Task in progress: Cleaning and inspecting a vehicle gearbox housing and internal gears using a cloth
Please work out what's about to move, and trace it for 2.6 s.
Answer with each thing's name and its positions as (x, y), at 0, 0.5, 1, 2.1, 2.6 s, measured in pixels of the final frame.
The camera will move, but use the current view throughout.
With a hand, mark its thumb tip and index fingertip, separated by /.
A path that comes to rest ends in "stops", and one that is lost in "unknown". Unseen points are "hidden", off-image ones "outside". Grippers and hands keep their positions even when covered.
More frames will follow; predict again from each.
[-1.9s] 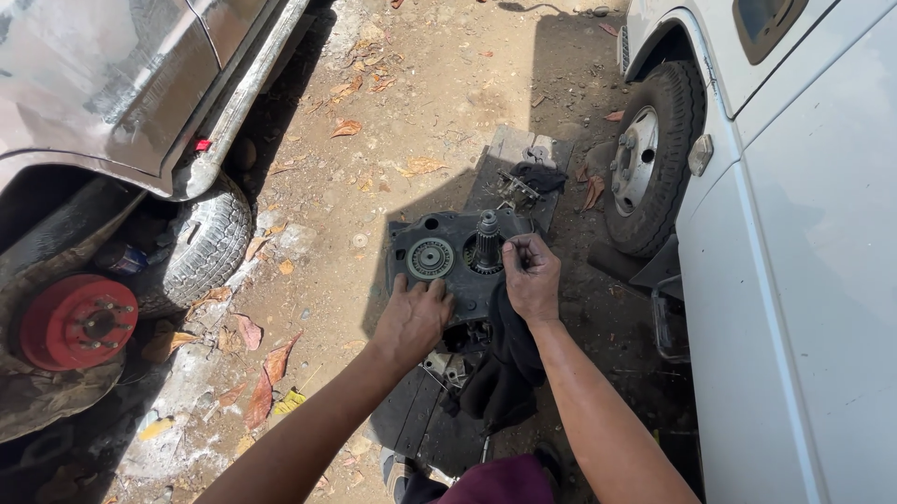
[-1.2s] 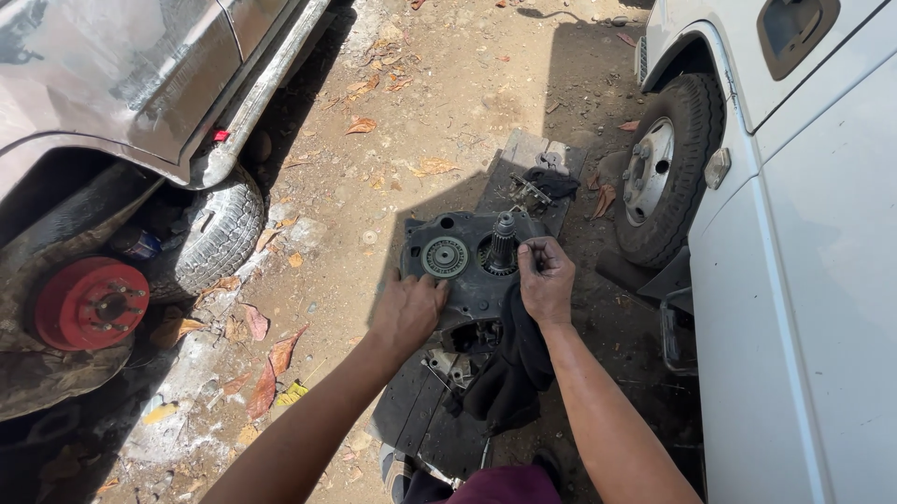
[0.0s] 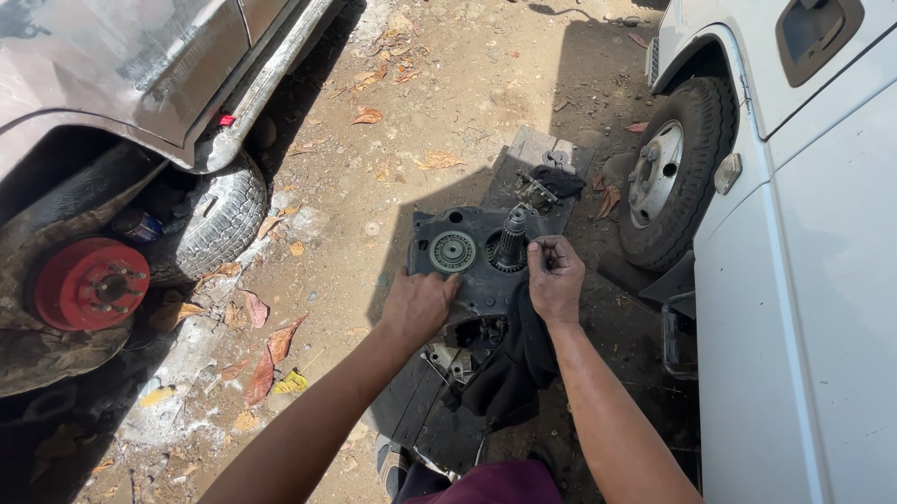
left hand: (440, 291)/(453, 278) (434, 284)/(437, 282) (435, 285)/(438, 283) (450, 292)/(456, 294) (427, 287)/(435, 302)

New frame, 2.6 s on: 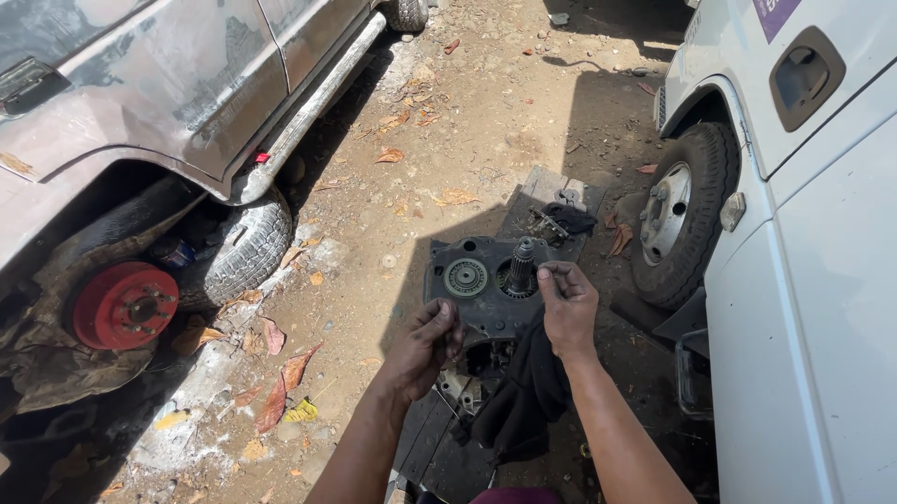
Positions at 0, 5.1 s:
left hand: (446, 304)/(452, 318) (553, 449)/(550, 460)

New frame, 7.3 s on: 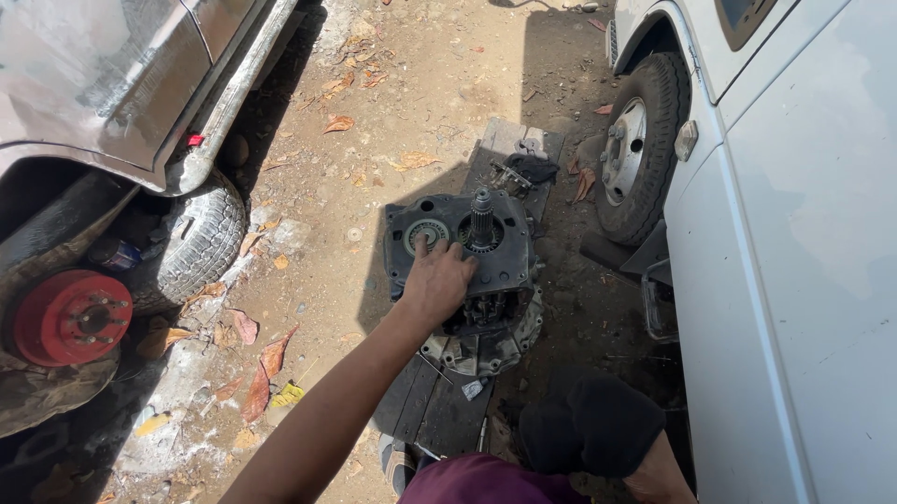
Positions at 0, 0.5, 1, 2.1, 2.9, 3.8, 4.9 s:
black cloth: hidden (583, 403) (580, 416) (600, 470) (581, 453) (573, 416) (488, 375)
left hand: (467, 263)/(464, 265) (497, 325)/(513, 330) (503, 362)/(513, 370) (556, 392)/(561, 408) (566, 404)/(567, 376) (426, 291)/(427, 258) (432, 277)/(429, 288)

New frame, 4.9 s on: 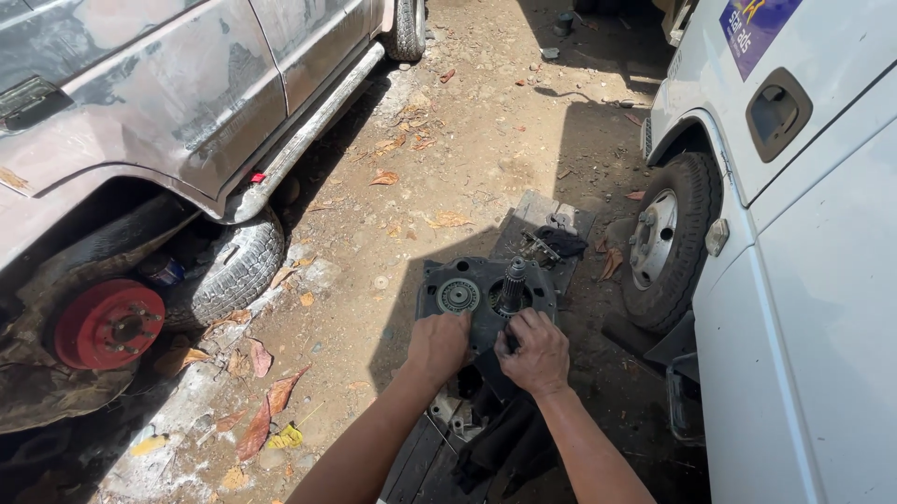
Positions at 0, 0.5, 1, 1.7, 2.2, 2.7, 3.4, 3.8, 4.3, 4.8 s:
black cloth: (510, 427) (504, 429) (501, 424) (504, 426) (507, 428) (510, 430) (511, 429) (517, 431) (521, 398) (523, 391)
left hand: (465, 322)/(460, 333) (476, 330)/(472, 331) (473, 331)/(468, 336) (474, 341)/(473, 338) (478, 335)/(474, 338) (469, 330)/(468, 331) (477, 341)/(477, 340) (473, 340)/(476, 335) (471, 319)/(473, 318) (468, 321)/(470, 317)
right hand: (502, 331)/(512, 339) (502, 332)/(510, 340) (500, 331)/(509, 340) (502, 331)/(510, 340) (501, 332)/(513, 341) (504, 331)/(514, 341) (506, 329)/(515, 341) (506, 328)/(515, 339) (503, 312)/(514, 325) (495, 323)/(511, 324)

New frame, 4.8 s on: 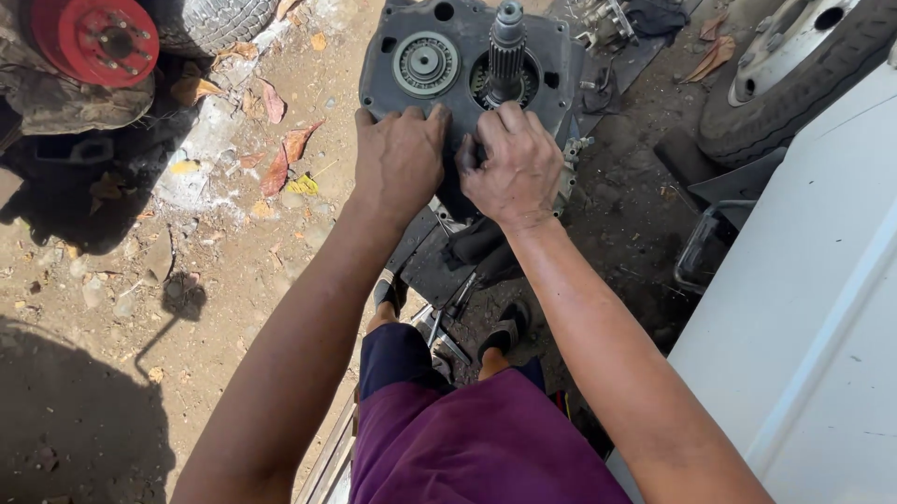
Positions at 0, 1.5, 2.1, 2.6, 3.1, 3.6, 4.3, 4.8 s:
black cloth: (481, 238) (454, 263) (446, 285) (462, 281) (504, 227) (549, 223) (492, 241) (469, 258)
gearbox housing with splined shaft: (469, 105) (469, 105) (449, 143) (463, 147) (469, 112) (528, 110) (480, 131) (470, 137)
left hand: (430, 133)/(439, 127) (410, 130)/(418, 122) (427, 160)/(434, 154) (407, 177)/(414, 158) (365, 153)/(376, 151) unknown
right hand: (469, 141)/(486, 148) (466, 152)/(474, 163) (453, 167)/(462, 177) (446, 179)/(459, 183) (450, 164)/(461, 155) (459, 132)/(465, 124) (460, 164)/(472, 160) (465, 175)/(474, 166)

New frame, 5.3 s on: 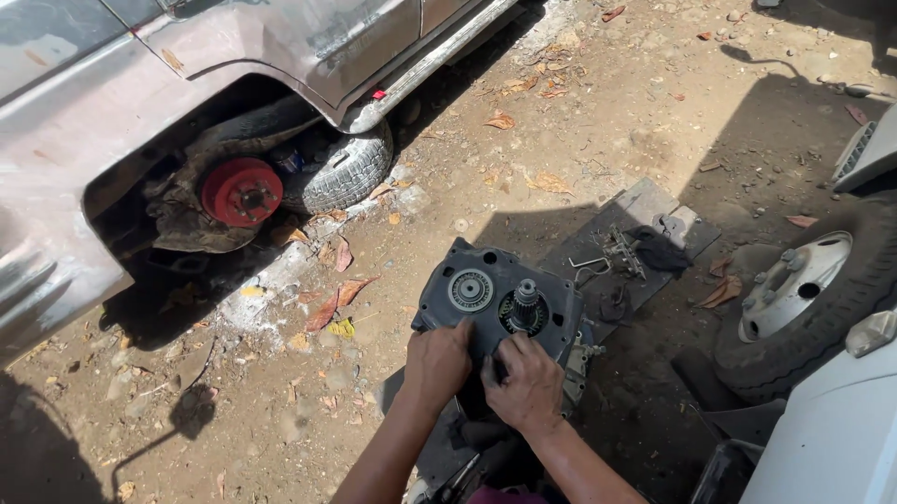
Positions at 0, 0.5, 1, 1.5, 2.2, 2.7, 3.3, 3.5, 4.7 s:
black cloth: (491, 437) (482, 425) (460, 436) (458, 443) (479, 425) (494, 413) (495, 429) (484, 417) (471, 436)
gearbox housing with splined shaft: (500, 322) (494, 320) (472, 318) (469, 327) (494, 319) (502, 312) (507, 316) (506, 315) (486, 325)
left hand: (463, 340)/(461, 331) (450, 330)/(458, 324) (455, 325)/(461, 326) (456, 323)/(464, 331) (457, 349)/(465, 322) (458, 348)/(455, 328) (456, 350)/(453, 329) (441, 336)/(438, 321) (441, 345)/(441, 321)

